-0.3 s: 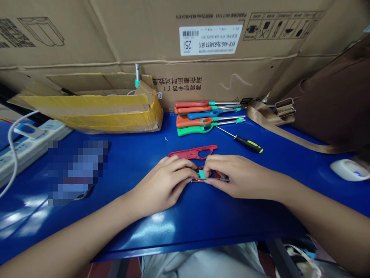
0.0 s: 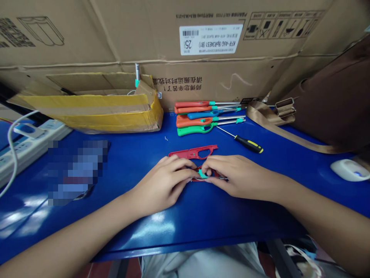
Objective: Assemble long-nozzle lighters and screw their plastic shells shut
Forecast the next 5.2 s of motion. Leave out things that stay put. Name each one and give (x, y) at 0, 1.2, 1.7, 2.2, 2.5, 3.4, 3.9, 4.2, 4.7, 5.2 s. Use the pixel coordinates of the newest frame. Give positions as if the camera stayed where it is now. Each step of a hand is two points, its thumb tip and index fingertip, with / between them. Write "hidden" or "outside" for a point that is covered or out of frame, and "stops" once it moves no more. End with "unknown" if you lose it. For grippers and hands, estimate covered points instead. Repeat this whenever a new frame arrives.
red plastic lighter shell cover: (194, 152) (194, 152) (194, 152) (194, 152) (194, 152) (194, 152) (194, 152) (189, 156) (192, 155) (200, 174)
left hand: (190, 178)/(202, 179) (190, 179)/(199, 181) (188, 179)/(201, 179) (188, 179)/(202, 179) (187, 179)/(203, 179) (188, 181)/(203, 179) (191, 182)/(204, 180) (193, 179)/(201, 173) (183, 163)/(189, 152) (195, 183)/(198, 171)
right hand: (208, 180)/(207, 179) (208, 178)/(209, 180) (210, 171)/(212, 177) (212, 172)/(214, 178) (214, 174)/(217, 178) (215, 173)/(216, 177) (214, 151)/(208, 145) (213, 154)/(207, 152) (212, 156)/(211, 158) (208, 182)/(201, 171)

